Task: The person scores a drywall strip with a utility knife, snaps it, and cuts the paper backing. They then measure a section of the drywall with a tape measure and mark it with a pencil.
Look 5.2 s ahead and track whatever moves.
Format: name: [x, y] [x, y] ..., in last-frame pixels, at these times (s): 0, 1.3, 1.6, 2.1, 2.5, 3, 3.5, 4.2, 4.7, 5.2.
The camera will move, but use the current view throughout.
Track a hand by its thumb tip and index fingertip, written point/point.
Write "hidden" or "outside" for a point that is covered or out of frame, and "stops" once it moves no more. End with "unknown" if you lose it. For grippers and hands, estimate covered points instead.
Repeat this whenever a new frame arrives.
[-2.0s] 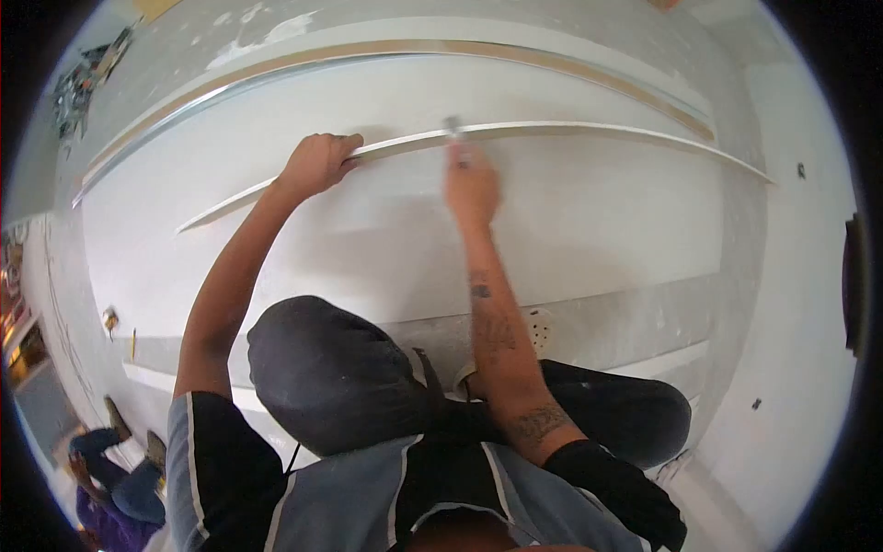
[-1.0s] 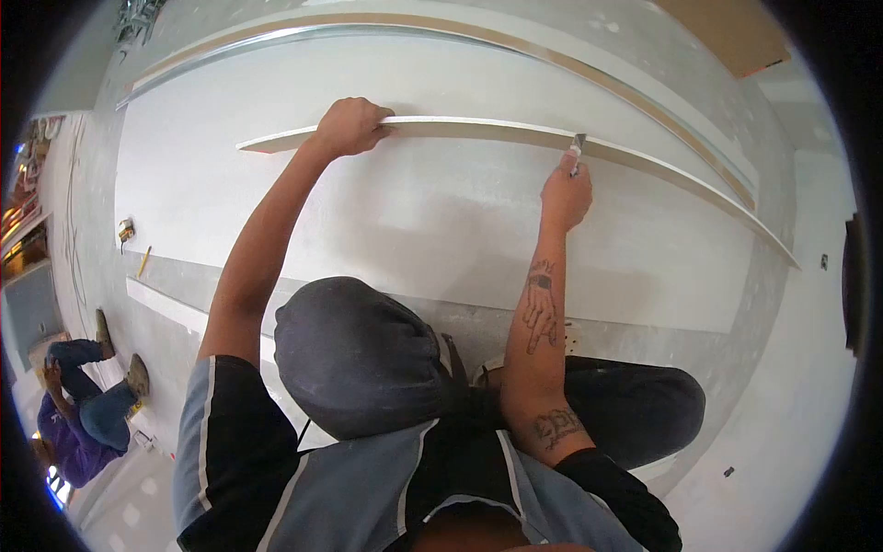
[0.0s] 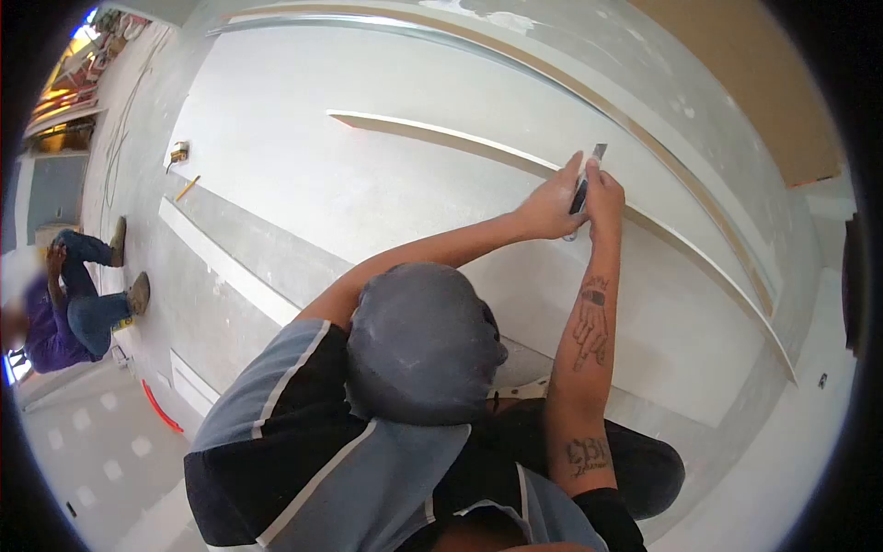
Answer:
long white drywall strip: [607, 196] [579, 181] [575, 183] [578, 179] [631, 208] [658, 227] [631, 250] [621, 248] stops
silver and black utility knife: [584, 188] [357, 127] [490, 154] [273, 141] [565, 149] [617, 162] [766, 285] [729, 328] [676, 303] [722, 324]
left hand: [583, 209]/[576, 155] [365, 138]/[358, 124] [480, 175]/[484, 150] [282, 145]/[277, 136] [577, 162]/[571, 134] [615, 165]/[615, 157] [543, 202]/[534, 192] [486, 194]/[480, 188] stops
right hand: [593, 156]/[586, 183] [575, 175]/[585, 174] [575, 173]/[586, 173] [576, 172]/[586, 173] [589, 177]/[581, 169] [600, 172]/[597, 172] [765, 285]/[770, 279] [732, 326]/[718, 337] [683, 306]/[680, 318] [723, 321]/[711, 334]

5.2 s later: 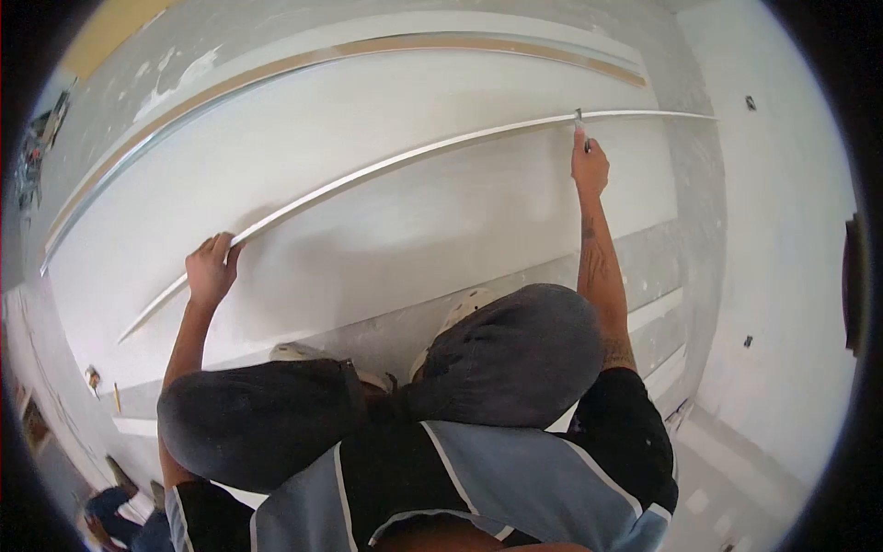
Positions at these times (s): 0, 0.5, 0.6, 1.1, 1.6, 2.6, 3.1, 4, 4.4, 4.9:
long white drywall strip: [393, 160] [392, 162] [431, 153] [416, 160] [353, 173] [355, 169] [336, 169] [323, 173] [294, 186] [312, 177]
silver and black utility knife: [582, 132] [386, 189] [406, 178] [540, 183] [587, 145] [486, 158] [583, 138] [350, 200] [569, 158] [623, 136]
left hand: [238, 238]/[230, 238] [254, 227]/[245, 218] [305, 204]/[302, 187] [265, 222]/[265, 210] [231, 233]/[237, 203] [259, 212]/[253, 205] [269, 205]/[266, 188] [271, 199]/[263, 191] [159, 257]/[156, 253] [251, 207]/[250, 194]
right hand: [579, 129]/[579, 150] [377, 202]/[398, 205] [403, 186]/[423, 196] [533, 177]/[529, 198] [585, 140]/[580, 153] [483, 154]/[486, 169] [579, 130]/[581, 143] [348, 191]/[368, 194] [564, 151]/[561, 168] [622, 130]/[618, 142]

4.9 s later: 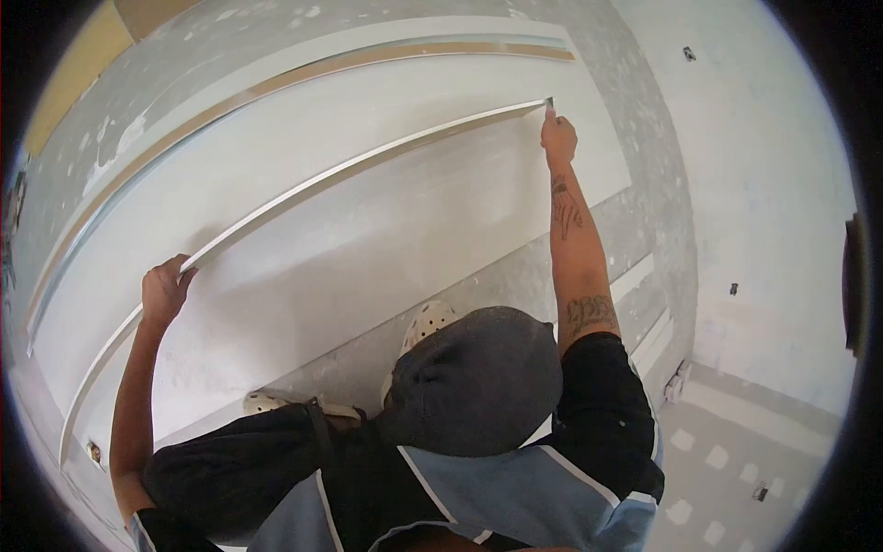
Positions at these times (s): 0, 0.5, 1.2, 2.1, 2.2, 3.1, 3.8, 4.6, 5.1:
long white drywall strip: [241, 225] [240, 231] [228, 239] [244, 225] [248, 221] [259, 225] [266, 223] [190, 306] [147, 338]
silver and black utility knife: [552, 113] [532, 116] [318, 213] [513, 124] [506, 129] [551, 112] [587, 133] [310, 279] [373, 188]
left hand: [192, 266]/[188, 253] [192, 264]/[186, 259] [192, 265]/[185, 261] [195, 261]/[188, 257] [194, 263]/[188, 258] [193, 266]/[188, 259] [193, 265]/[188, 259] [228, 315]/[222, 291] [105, 398]/[94, 387]
right hand: [549, 107]/[549, 121] [529, 108]/[530, 129] [314, 231]/[321, 208] [508, 127]/[518, 133] [503, 130]/[512, 136] [550, 114]/[556, 122] [581, 130]/[586, 140] [322, 275]/[304, 257] [388, 177]/[383, 176]

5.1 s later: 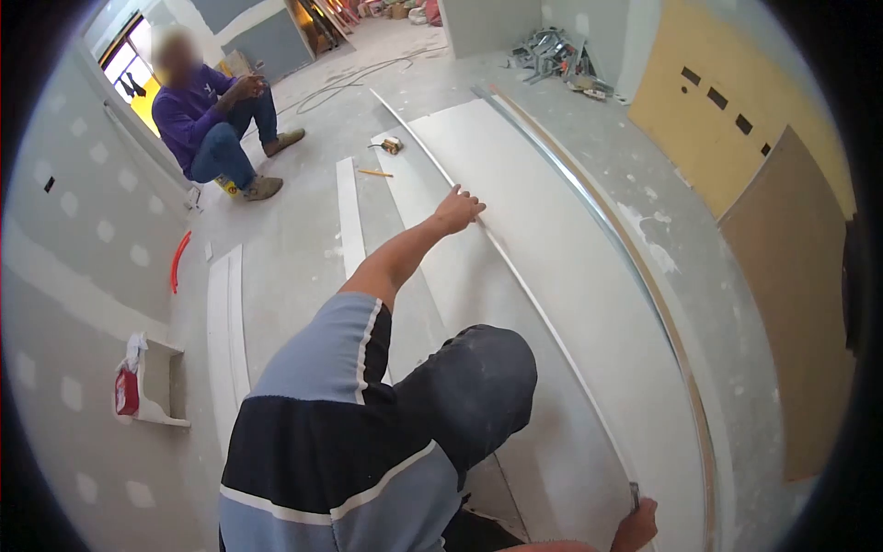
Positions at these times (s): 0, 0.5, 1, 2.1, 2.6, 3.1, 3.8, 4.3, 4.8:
long white drywall strip: [531, 297] [542, 331] [551, 363] [510, 204] stops
silver and black utility knife: [635, 497] hidden hidden [697, 298] [581, 334] [703, 491] hidden hidden [714, 30]

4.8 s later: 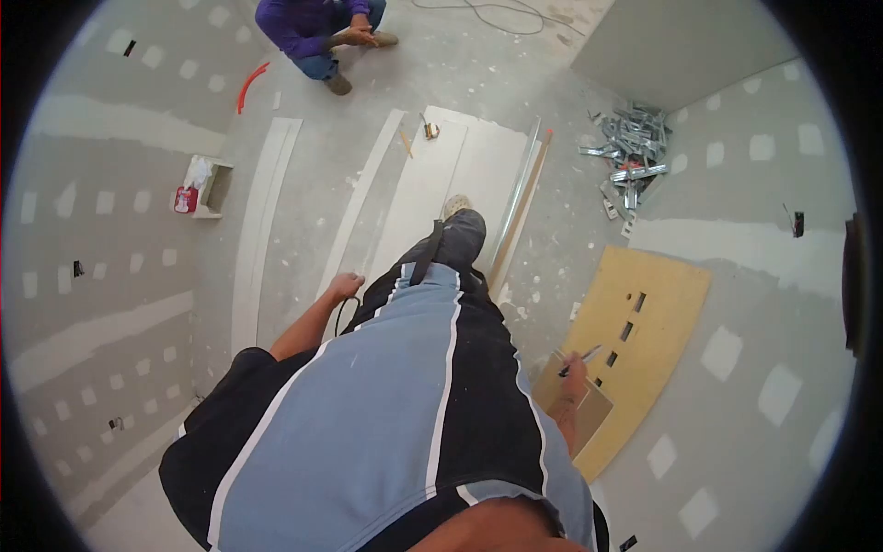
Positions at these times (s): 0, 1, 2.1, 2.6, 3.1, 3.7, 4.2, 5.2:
long white drywall strip: [439, 179] [439, 179] [439, 179] [439, 179] [439, 179] [439, 179] [440, 149] [362, 130]
silver and black utility knife: [579, 360] hidden hidden outside [420, 45] [407, 144] [423, 125] hidden
left hand: [364, 274]/[359, 280] [451, 121]/[449, 131] [484, 81]/[487, 89] [598, 168]/[595, 170] [582, 53]/[586, 54] [454, 111]/[468, 121] [442, 146]/[461, 154] [424, 126]/[423, 119]
right hand: [575, 349]/[569, 355] [624, 176]/[627, 181] [568, 8]/[577, 11] outside [424, 47]/[420, 42] [411, 141]/[404, 141] [419, 128]/[411, 128] [406, 133]/[400, 133]

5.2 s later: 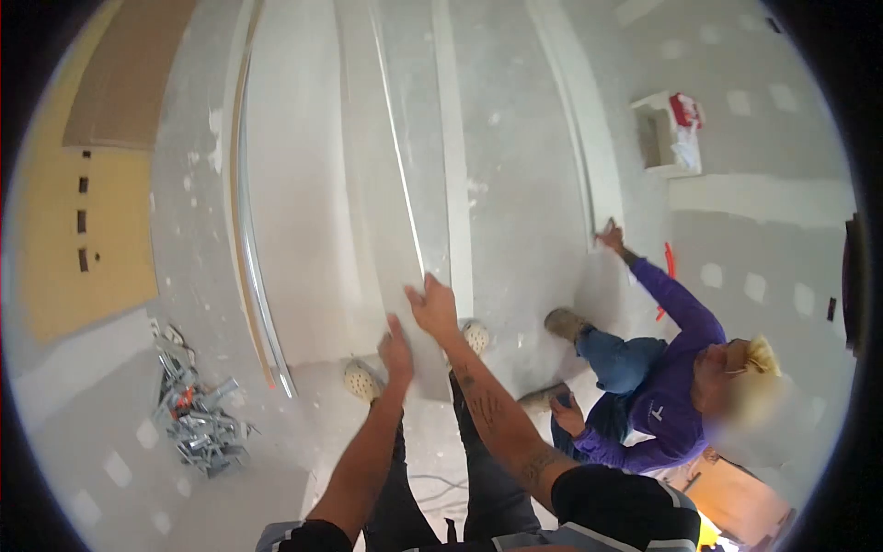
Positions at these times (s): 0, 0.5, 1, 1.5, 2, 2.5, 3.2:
left hand: [391, 315]/[406, 326] [450, 323]/[469, 342] [455, 152]/[468, 192] [445, 51]/[483, 80] [503, 15]/[532, 49] outside outside
right hand: [408, 286]/[422, 282] [559, 375]/[571, 366] [685, 398]/[690, 388] [738, 398]/[744, 396] [731, 390]/[742, 385] [802, 235]/[800, 225] [791, 149]/[794, 152]

